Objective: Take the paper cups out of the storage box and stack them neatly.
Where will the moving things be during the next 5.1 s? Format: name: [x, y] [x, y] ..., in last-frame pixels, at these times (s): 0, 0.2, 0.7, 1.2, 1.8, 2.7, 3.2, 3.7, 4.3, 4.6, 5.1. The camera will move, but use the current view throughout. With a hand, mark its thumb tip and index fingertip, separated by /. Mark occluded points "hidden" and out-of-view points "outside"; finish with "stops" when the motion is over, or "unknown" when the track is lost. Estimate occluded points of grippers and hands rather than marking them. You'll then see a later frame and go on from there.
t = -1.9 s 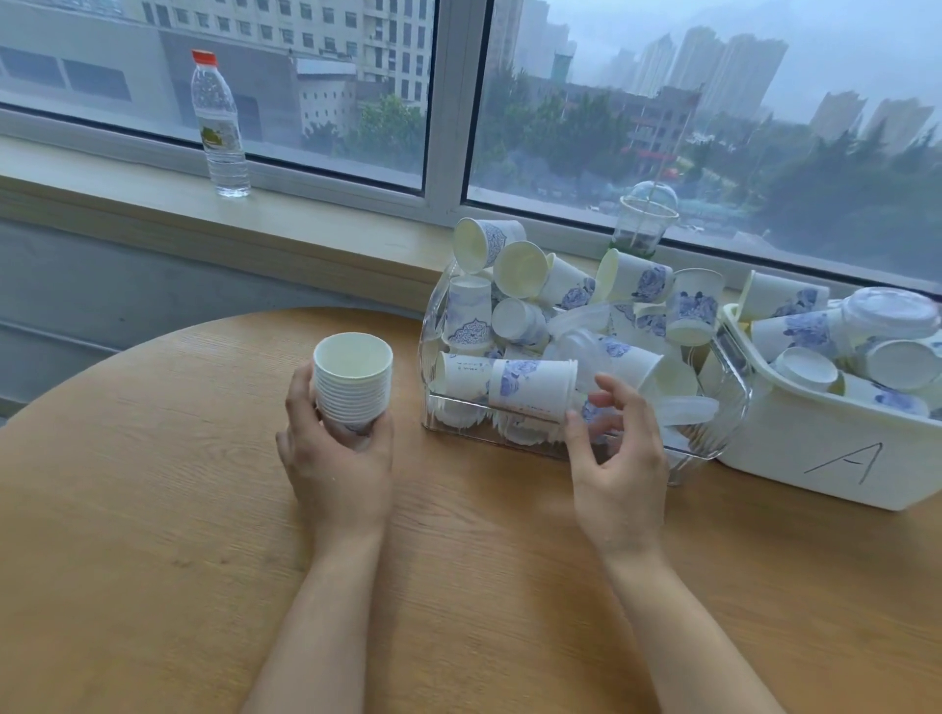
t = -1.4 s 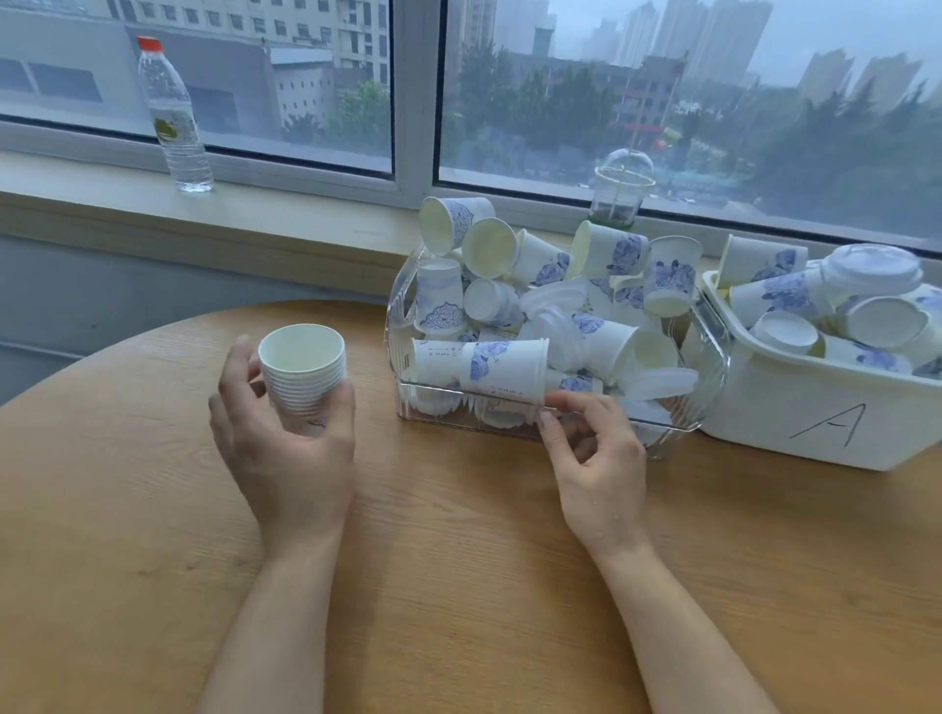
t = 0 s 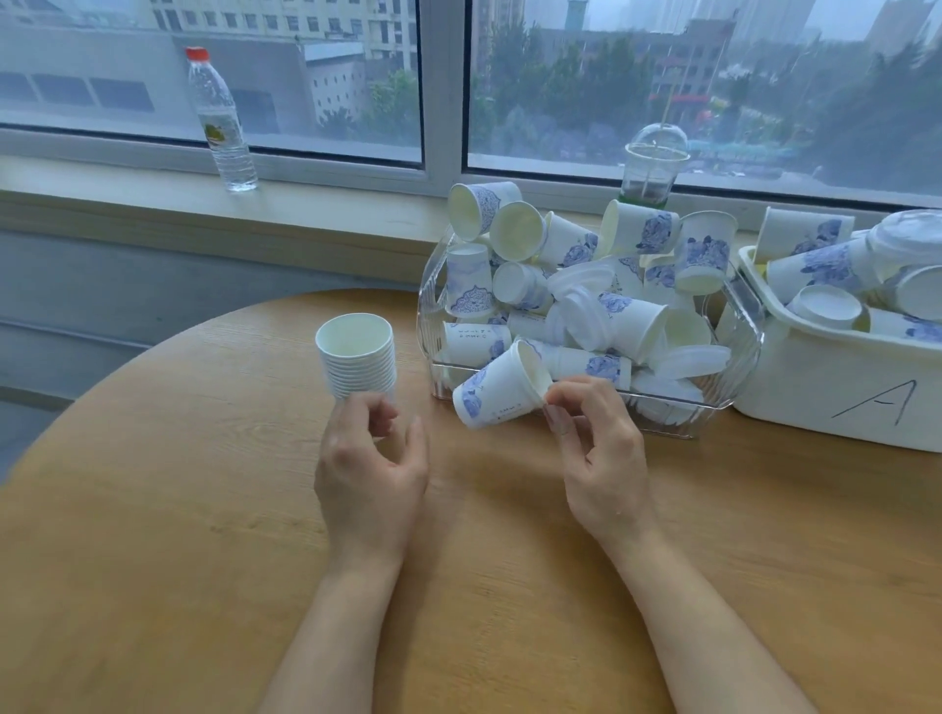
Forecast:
tall stack of paper cups: [358, 361] [358, 361] [388, 332] stops
nested blue-flowered paper cups: [500, 386] [503, 396] [495, 396] [526, 385] [526, 387] [540, 394] [544, 391] [531, 387] [534, 390] [537, 385] [544, 398]
blue-flowered paper cup: [631, 325] [631, 325] [631, 325] [631, 325] [631, 325] [639, 345] [552, 366] hidden hidden hidden hidden
blue-flowered paper cup: [592, 368] [592, 368] [592, 368] [592, 368] [592, 368] [592, 368] [592, 368] [592, 368] [597, 357] [608, 328] [575, 346]
left hand: [412, 424]/[389, 420] [378, 415]/[317, 395] [412, 375]/[367, 340] [492, 381]/[461, 357] [535, 414]/[497, 358] [546, 427]/[520, 362] [544, 422]/[511, 347] [536, 410]/[504, 347] [544, 416]/[491, 335] [544, 417]/[497, 338] [546, 423]/[518, 343]
right hand: [554, 406]/[546, 402] [549, 407]/[539, 405] [536, 407]/[528, 406] [561, 399]/[553, 395] [616, 373]/[620, 348] [691, 370]/[698, 344] [593, 381]/[594, 362] [614, 383]/[627, 354] [617, 376]/[636, 340] [630, 375]/[656, 324] [602, 375]/[611, 353]

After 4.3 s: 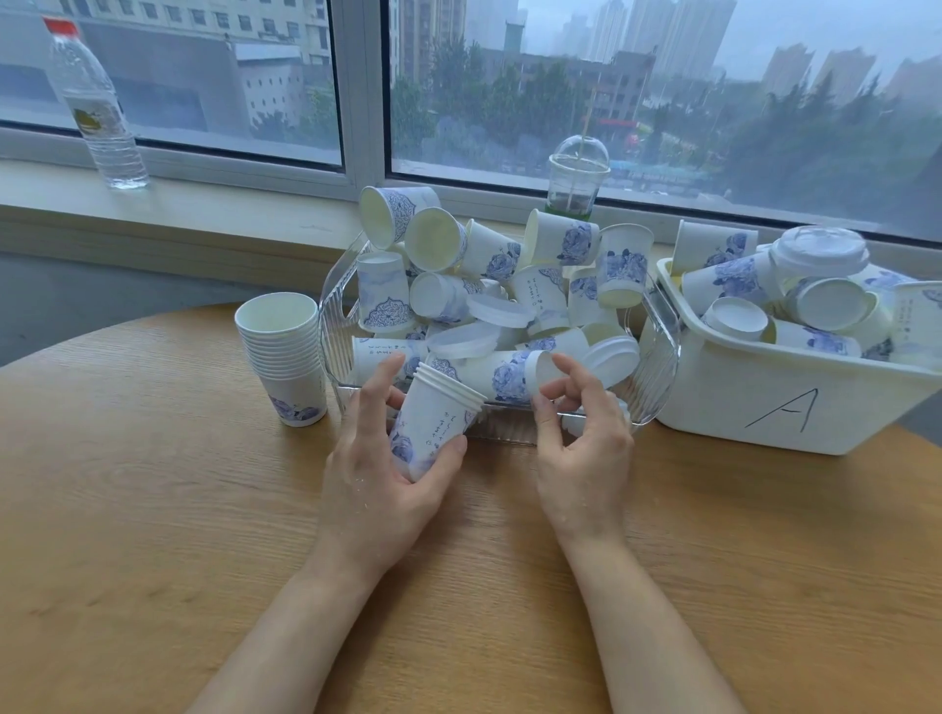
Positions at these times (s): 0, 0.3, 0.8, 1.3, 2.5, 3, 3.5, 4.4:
nested blue-flowered paper cups: [433, 421] [436, 414] [446, 430] [458, 440] [402, 401] [398, 398] [387, 395] [395, 397]
blue-flowered paper cup: [515, 375] [526, 344] [490, 365] [499, 362] hidden hidden hidden hidden
blue-flowered paper cup: hidden [446, 366] [446, 366] [446, 366] [446, 366] [460, 364] [457, 373] [470, 370]
left hand: [459, 443]/[399, 353] [459, 444]/[405, 357] [462, 450]/[430, 361] [473, 464]/[455, 372] [426, 420]/[371, 346] [426, 417]/[363, 345] [413, 406]/[347, 343] [421, 416]/[362, 348]
right hand: [539, 393]/[557, 355] [551, 392]/[576, 338] [521, 394]/[530, 371] [535, 386]/[551, 350] [490, 406]/[482, 382] [500, 402]/[493, 369] [487, 412]/[478, 385] [472, 417]/[498, 387]

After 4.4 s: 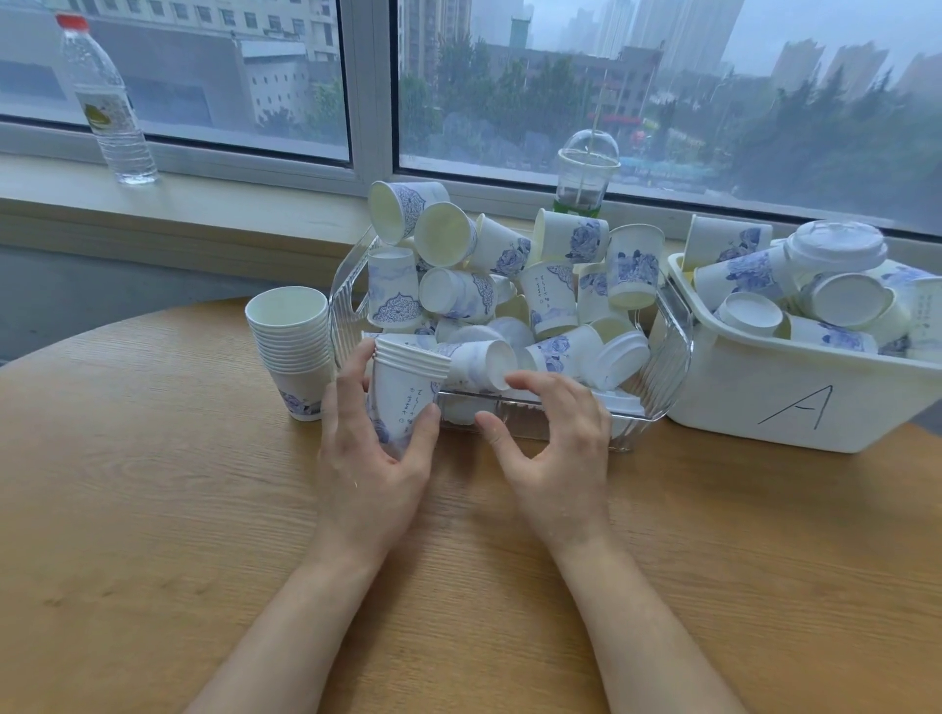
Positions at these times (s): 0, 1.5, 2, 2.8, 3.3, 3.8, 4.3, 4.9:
nested blue-flowered paper cups: [405, 392] [403, 403] [420, 405] [445, 422] [429, 412] [412, 396] [386, 382] [395, 385]
blue-flowered paper cup: [480, 365] [462, 364] [500, 331] [483, 339] [443, 377] hidden hidden hidden
left hand: [431, 410]/[372, 342] [423, 436]/[381, 350] [448, 427]/[398, 352] [462, 449]/[432, 351] [453, 432]/[405, 341] [443, 407]/[385, 335] [412, 386]/[343, 329] [420, 390]/[354, 332]
right hand: [482, 412]/[508, 382] [470, 388]/[485, 324] [498, 373]/[543, 348] [507, 375]/[542, 321] [484, 387]/[465, 387] [470, 386]/[467, 352] [419, 237]/[446, 176] [433, 253]/[435, 188]

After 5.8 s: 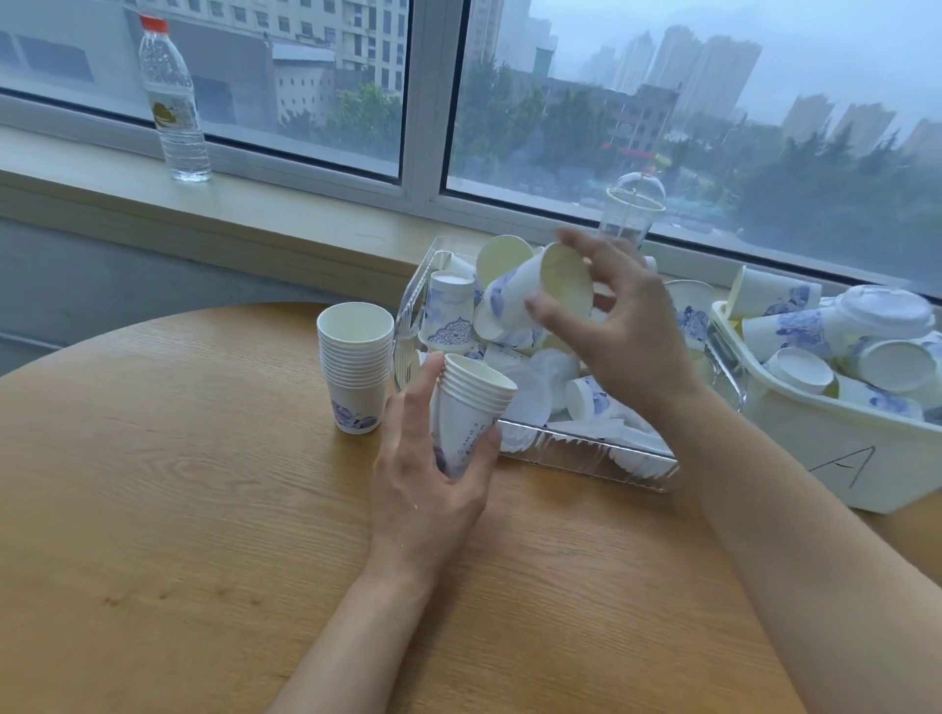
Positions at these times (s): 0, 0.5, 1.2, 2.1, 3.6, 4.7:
nested blue-flowered paper cups: [469, 411] [490, 423] [472, 415] [470, 412] [456, 412] [506, 449]
blue-flowered paper cup: [536, 291] [519, 375] hidden hidden hidden hidden
blue-flowered paper cup: [502, 259] [502, 259] [502, 259] [535, 296] hidden hidden
blue-flowered paper cup: [502, 321] [502, 321] [502, 321] [502, 321] [497, 333] [529, 360]
left hand: [495, 428]/[437, 357] [512, 444]/[468, 369] [495, 434]/[447, 361] [499, 431]/[437, 350] [489, 428]/[419, 350] [523, 479]/[481, 369]
right hand: [527, 296]/[554, 236] [523, 382]/[527, 324] [502, 321]/[509, 284] [551, 281]/[565, 272] [500, 352]/[484, 299] [562, 409]/[567, 395]

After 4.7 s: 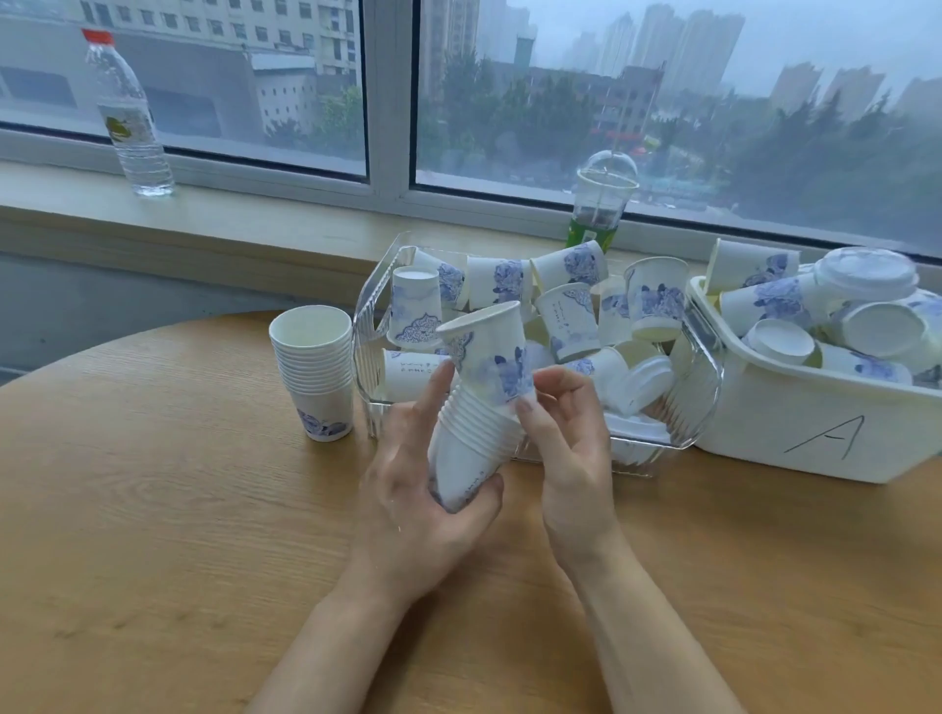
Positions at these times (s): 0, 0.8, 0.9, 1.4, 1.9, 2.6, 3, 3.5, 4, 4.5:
nested blue-flowered paper cups: [471, 446] [458, 423] [453, 423] [421, 418] [237, 386] [236, 392] [241, 391] [239, 390] [242, 389] [242, 398]
blue-flowered paper cup: [490, 352] [469, 377] [463, 377] hidden hidden hidden hidden hidden hidden hidden
left hand: [491, 476]/[439, 364] [485, 457]/[419, 358] [481, 453]/[414, 356] [454, 444]/[388, 355] [284, 407]/[150, 341] [284, 415]/[178, 361] [286, 418]/[186, 365] [285, 418]/[187, 370] [290, 410]/[191, 368] [374, 417]/[365, 374]
right hand: [524, 400]/[531, 386] [536, 403]/[511, 382] [530, 405]/[506, 380] [491, 421]/[487, 379] [467, 431]/[466, 383] [462, 436]/[451, 418] stops

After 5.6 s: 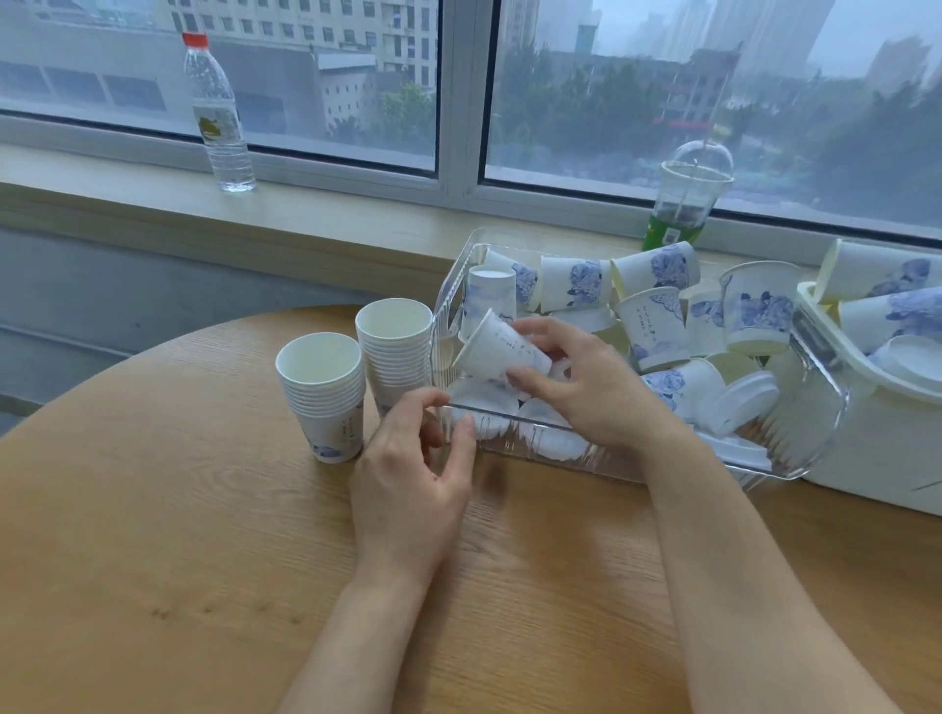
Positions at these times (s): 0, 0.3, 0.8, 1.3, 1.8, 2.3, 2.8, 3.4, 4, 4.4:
blue-flowered paper cup: [500, 353] [471, 358] [442, 392] [445, 394] [449, 396] [469, 403] [488, 405] [490, 405] [508, 443] [527, 448]
blue-patterned paper cup: [489, 296] [489, 296] [489, 296] [489, 296] [490, 353] [562, 329] [542, 338] [532, 358] [532, 398] hidden
left hand: [466, 415]/[449, 399] [468, 409]/[412, 341] [470, 404]/[398, 327] [471, 408]/[402, 333] [478, 415]/[406, 333] [496, 427]/[439, 349] [516, 436]/[466, 365] [508, 440]/[464, 366] [538, 468]/[500, 363] [558, 486]/[520, 381]
right hand: [506, 370]/[507, 329] [500, 378]/[492, 328] [527, 316]/[520, 275] [474, 316]/[513, 284] [485, 355]/[492, 330] [606, 332]/[604, 332] [587, 356]/[578, 348] [572, 366]/[559, 363] [553, 399]/[542, 399] [695, 387]/[708, 349]

